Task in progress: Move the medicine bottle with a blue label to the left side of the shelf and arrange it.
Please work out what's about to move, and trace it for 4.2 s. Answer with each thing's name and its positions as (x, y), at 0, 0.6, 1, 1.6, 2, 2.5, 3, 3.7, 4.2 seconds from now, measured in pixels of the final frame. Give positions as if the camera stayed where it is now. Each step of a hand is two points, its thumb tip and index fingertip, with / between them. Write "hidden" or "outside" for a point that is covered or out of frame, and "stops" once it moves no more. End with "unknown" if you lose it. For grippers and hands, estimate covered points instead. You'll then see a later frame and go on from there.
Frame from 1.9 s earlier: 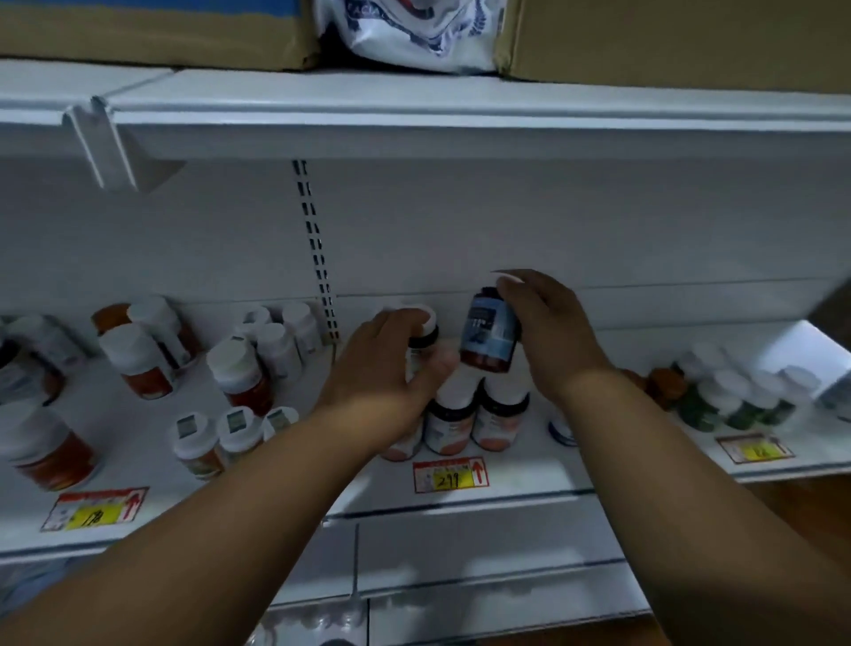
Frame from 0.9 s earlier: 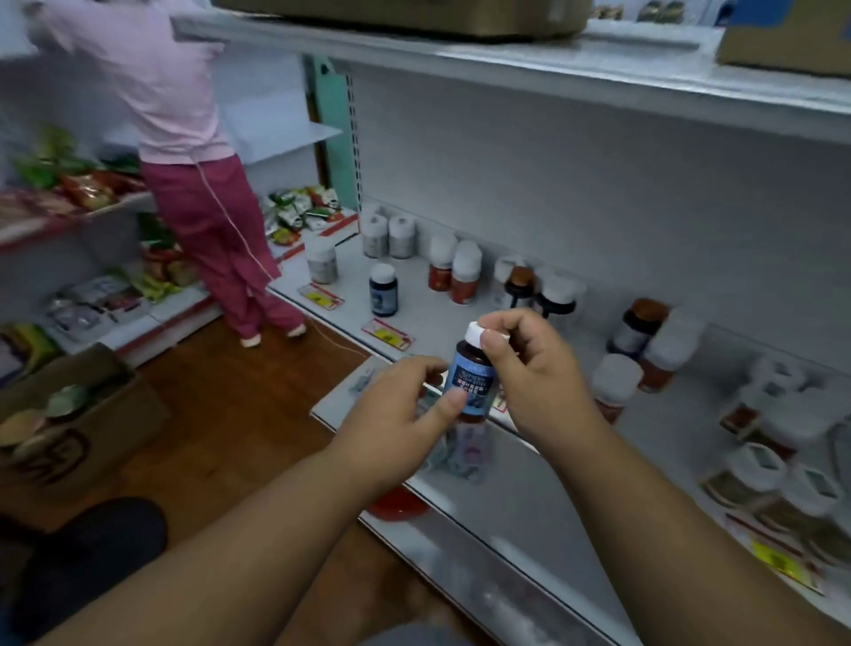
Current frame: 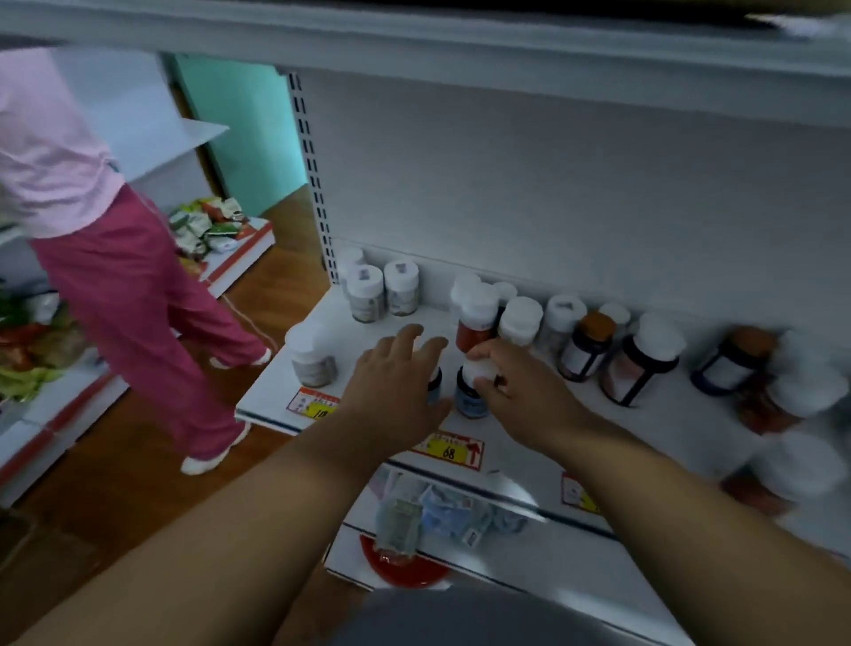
dark bottle with light blue label and white cap: (473, 389) (459, 399) stops
left hand: (451, 398)/(441, 333) (426, 397)/(440, 359) (536, 411)/(534, 362) outside outside outside outside outside outside
right hand: (476, 374)/(469, 355) (458, 393)/(455, 360) (586, 399)/(593, 370) outside outside outside outside outside outside

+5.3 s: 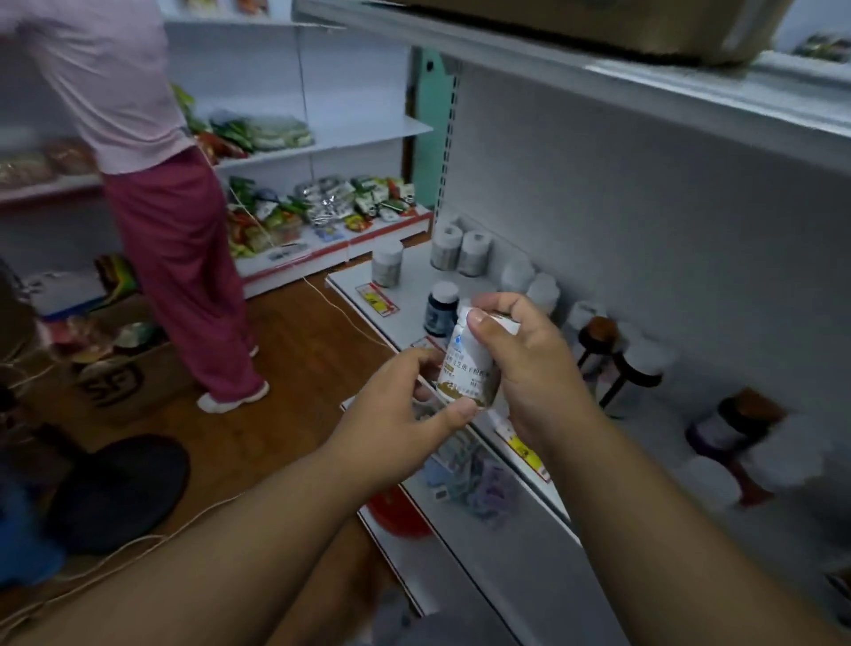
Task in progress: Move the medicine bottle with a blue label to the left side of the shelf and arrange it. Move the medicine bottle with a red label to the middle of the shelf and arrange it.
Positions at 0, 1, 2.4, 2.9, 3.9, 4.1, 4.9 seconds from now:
white bottle with gold-edged label: (475, 356) (401, 268) hidden hidden (410, 280) stops
white-capped bottle with red label: outside outside outside outside outside (827, 535) (723, 536)
left hand: (471, 404)/(448, 355) (384, 275)/(412, 233) (691, 548)/(731, 523) outside (794, 519)/(799, 478) (734, 533)/(748, 477) (699, 521)/(749, 472)
right hand: (469, 312)/(469, 305) (389, 266)/(397, 253) (776, 558)/(815, 557) outside outside (835, 485)/outside (717, 517)/(754, 470)

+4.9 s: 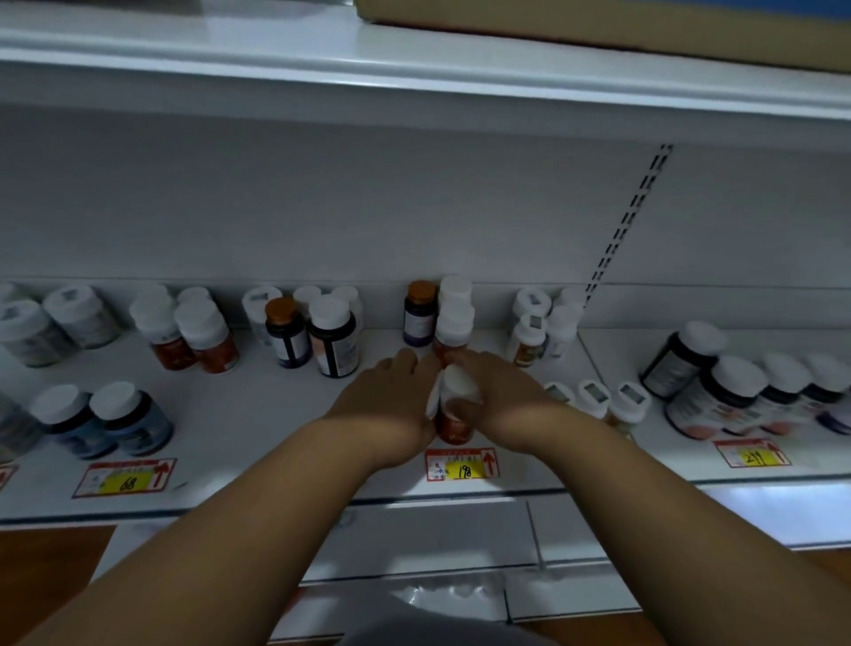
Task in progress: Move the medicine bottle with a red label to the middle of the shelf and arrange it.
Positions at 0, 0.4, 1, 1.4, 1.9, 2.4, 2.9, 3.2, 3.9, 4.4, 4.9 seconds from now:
small white bottle with orange label: (527, 341) (526, 335) (532, 350) (541, 372) (535, 367) (537, 372) stops
small white bottle with blue-purple label: (560, 332) (560, 332) (560, 332) (560, 332) (560, 332) (557, 334) (553, 306) (359, 345) (264, 419) stops
left hand: (438, 414)/(441, 351) (486, 372)/(478, 318) (549, 421)/(559, 390) (532, 455)/(550, 408) (562, 430)/(562, 404) (568, 395)/(562, 360) (554, 333)/(526, 304) (362, 361)/(376, 358) (254, 468)/(251, 439) (262, 425)/(236, 380) (465, 343)/(440, 280)
right hand: (444, 401)/(442, 346) (523, 321)/(526, 306) (537, 345)/(529, 333) (549, 358)/(532, 345) (543, 358)/(568, 368) (558, 316)/(561, 307) (570, 261)/(556, 262) (367, 306)/(364, 299) (242, 422)/(254, 397) (244, 396)/(265, 360) (515, 289)/(516, 279)

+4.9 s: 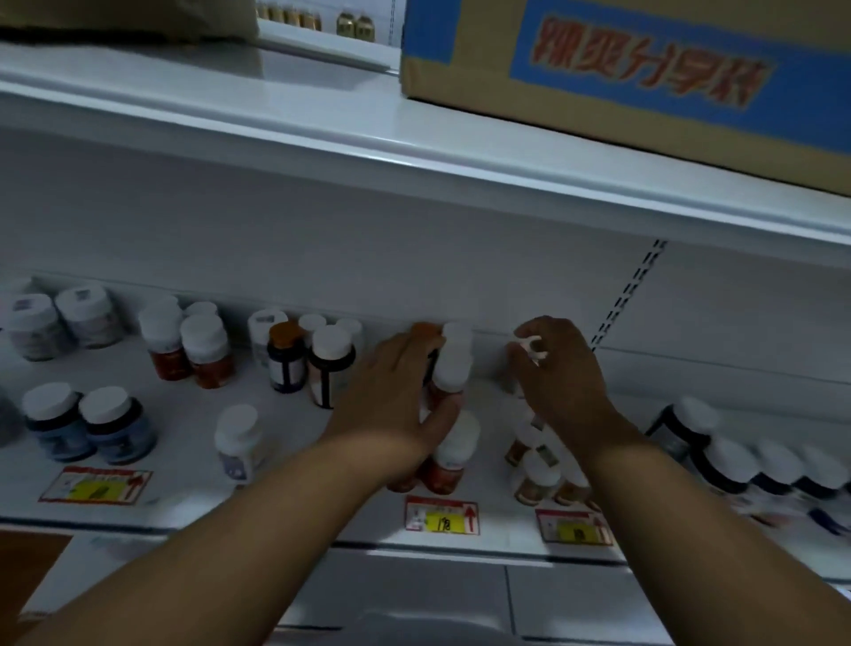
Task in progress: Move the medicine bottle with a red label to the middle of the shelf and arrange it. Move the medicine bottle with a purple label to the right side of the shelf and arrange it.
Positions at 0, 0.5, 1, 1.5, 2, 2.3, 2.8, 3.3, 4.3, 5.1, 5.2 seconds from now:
white bottle with black lettering and blue logo: (529, 353) (517, 378) (502, 358) (405, 459) outside outside outside outside outside outside outside
left hand: (460, 392)/(442, 327) (521, 404)/(506, 365) (522, 407)/(469, 339) (368, 531)/(379, 433) outside outside outside outside outside outside outside
right hand: (515, 344)/(517, 335) (521, 379)/(520, 355) (503, 318)/(494, 327) (399, 401)/(409, 406) outside outside outside outside outside outside outside

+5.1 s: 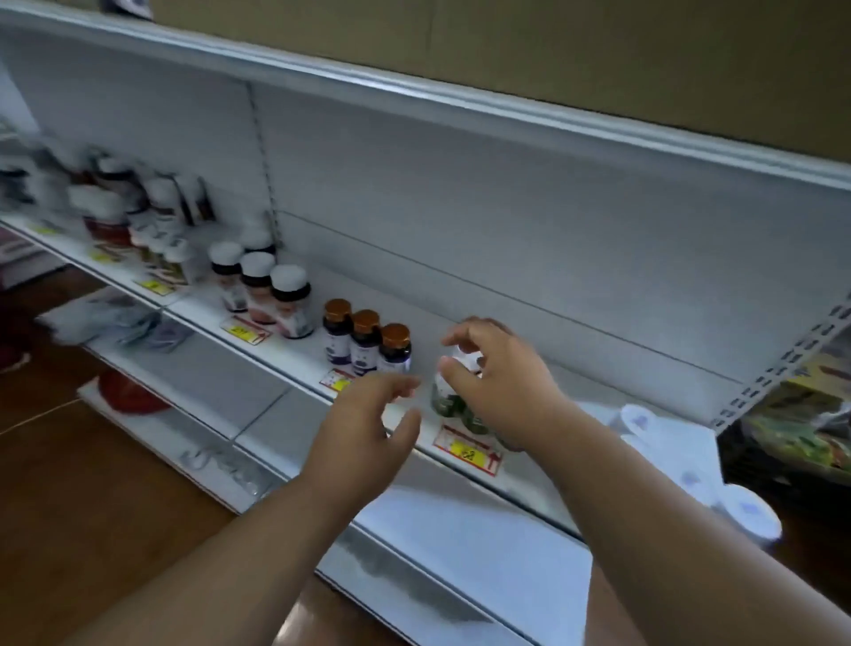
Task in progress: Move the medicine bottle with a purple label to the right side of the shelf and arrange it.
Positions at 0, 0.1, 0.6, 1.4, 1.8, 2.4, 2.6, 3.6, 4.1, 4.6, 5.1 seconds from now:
small white bottle with blue-purple label: (259, 227) (259, 227) (259, 227) (256, 229) (255, 230) (70, 145) (25, 154) (57, 196) stops
white-capped bottle with red label: (175, 197) (175, 197) (175, 197) (175, 197) (175, 197) (175, 197) (175, 197) (175, 197) (175, 197) (164, 193) (114, 214)
left hand: (416, 411)/(418, 382) (321, 393)/(322, 366) (81, 298)/(89, 283) (108, 189)/(120, 186) (118, 187)/(129, 184) (37, 157)/(65, 159) (2, 153)/(46, 165) (50, 201)/(68, 184) (22, 163)/(53, 154) (101, 204)/(131, 177) (99, 207)/(120, 192)
right hand: (439, 354)/(439, 339) (340, 341)/(339, 331) (101, 274)/(103, 271) (239, 214)/(248, 217) (257, 230)/(274, 208) (74, 137)/(80, 127) (22, 147)/(35, 132) (54, 212)/(73, 184) (93, 148)/(105, 141) (150, 182)/(165, 174) (105, 204)/(126, 190)

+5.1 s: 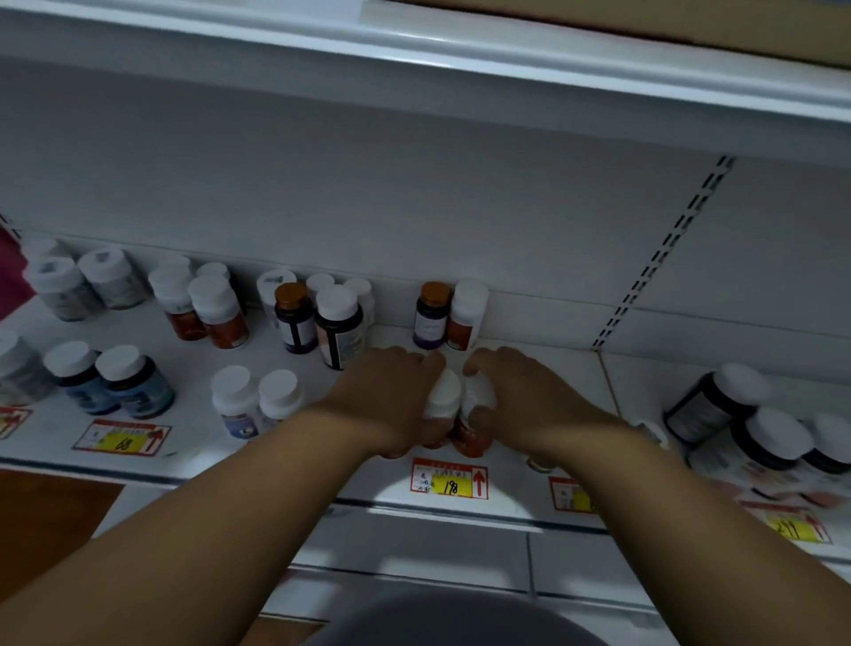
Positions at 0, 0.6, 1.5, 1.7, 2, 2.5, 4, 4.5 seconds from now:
white-capped bottle with red label: (465, 316) (465, 316) (413, 342) (415, 344) (415, 348) (407, 353) stops
dark bottle with purple label and orange cap: (431, 314) (431, 314) (431, 314) (431, 314) (431, 314) (430, 312) (336, 456) (525, 568)
left hand: (456, 415)/(438, 366) (459, 428)/(449, 353) (412, 417)/(409, 352) (410, 417)/(404, 360) (410, 413)/(399, 362) (425, 397)/(401, 340) (219, 500)/(273, 496) (488, 612)/(494, 584)
right hand: (467, 406)/(461, 363) (460, 336)/(473, 306) (402, 351)/(422, 321) (418, 359)/(409, 325) (414, 363)/(390, 335) (428, 290)/(429, 288) (307, 388)/(285, 432) (555, 523)/(545, 511)

